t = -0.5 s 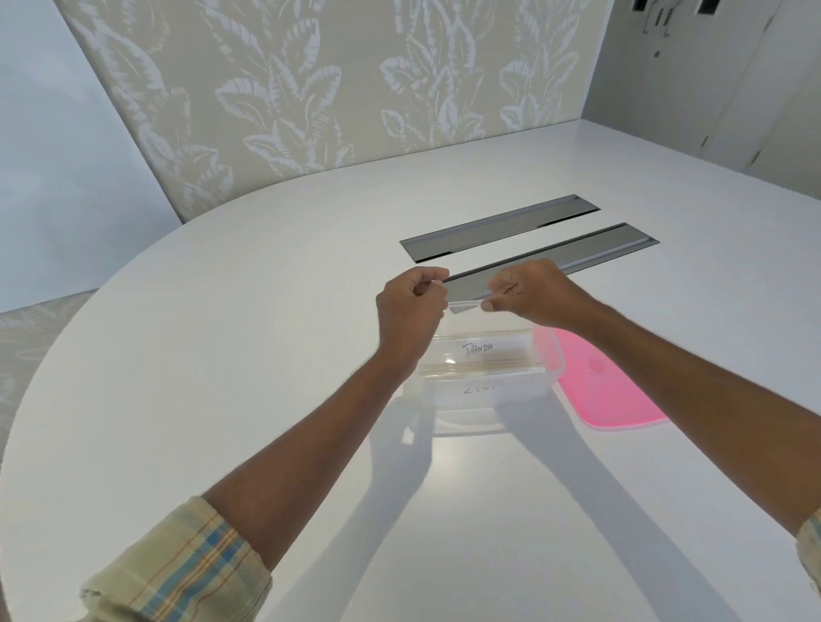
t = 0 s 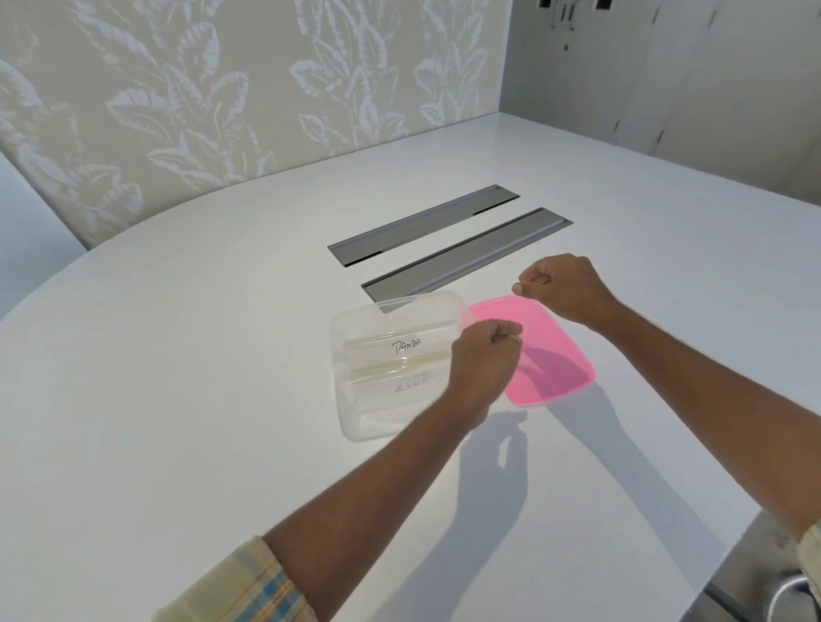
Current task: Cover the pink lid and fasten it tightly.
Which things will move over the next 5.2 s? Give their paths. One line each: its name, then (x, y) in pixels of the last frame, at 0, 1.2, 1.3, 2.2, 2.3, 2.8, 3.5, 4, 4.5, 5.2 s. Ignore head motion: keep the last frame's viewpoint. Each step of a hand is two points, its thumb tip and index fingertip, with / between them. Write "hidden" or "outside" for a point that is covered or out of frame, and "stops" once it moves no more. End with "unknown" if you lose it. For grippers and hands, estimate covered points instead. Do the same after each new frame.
pink plastic lid: (535, 351) (529, 315) (525, 289) (429, 281) (422, 283) (407, 314) (407, 335) stops
clear plastic container: (400, 364) (400, 364) (400, 364) (400, 364) (400, 364) (400, 364) (400, 364) (400, 364) (400, 364) (407, 389)
left hand: (512, 350)/(523, 337) (531, 364)/(539, 355) (523, 343)/(533, 333) (363, 291)/(360, 293) (356, 303)/(352, 300) (336, 330)/(331, 328) (337, 349)/(329, 348) (328, 348)/(333, 326) (329, 308)/(333, 314) (330, 312)/(333, 316)
right hand: (521, 289)/(526, 291) (556, 284)/(555, 283) (551, 267)/(549, 263) (454, 297)/(447, 284) (442, 320)/(442, 284) (462, 291)/(468, 296) (460, 309)/(466, 317) (465, 304)/(469, 319) (465, 304)/(470, 317) (444, 274)/(457, 294)

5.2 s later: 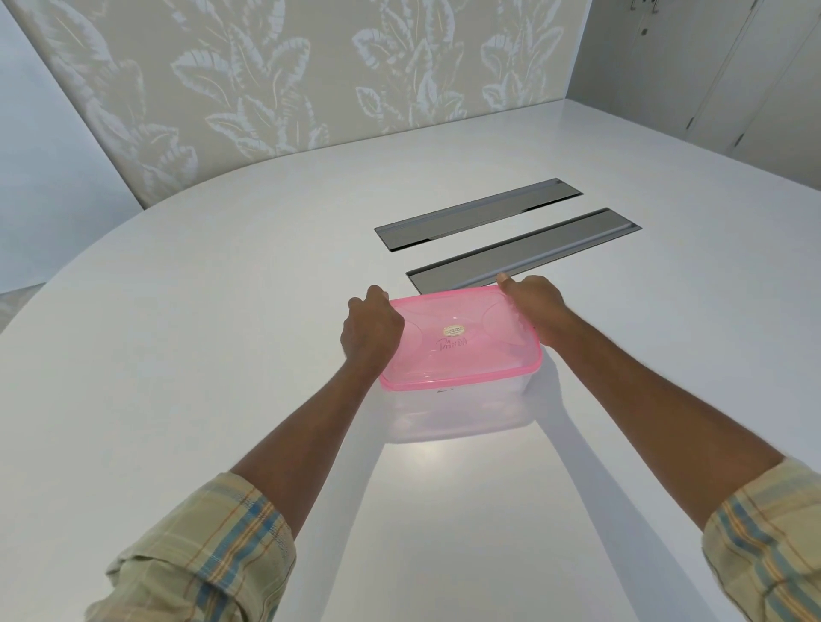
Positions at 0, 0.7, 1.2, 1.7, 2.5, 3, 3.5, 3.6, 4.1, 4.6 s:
clear plastic container: (458, 396) (459, 395) (462, 398) (465, 399) (463, 399) (466, 402) (464, 407) (464, 410) (465, 417) (460, 407)
left hand: (377, 300)/(379, 304) (378, 299)/(380, 303) (380, 298)/(382, 302) (381, 295)/(381, 302) (382, 294)/(381, 307) (383, 294)/(375, 309) (383, 295)/(374, 310) (382, 295)/(374, 311) (380, 329)/(371, 356) (380, 315)/(371, 344)
right hand: (502, 273)/(512, 296) (492, 286)/(516, 290) (505, 299)/(522, 298) (492, 269)/(527, 300) (478, 286)/(493, 306) (504, 281)/(523, 310) (516, 306)/(540, 333) (517, 306)/(540, 332) (518, 306)/(542, 331) (516, 300)/(528, 325)

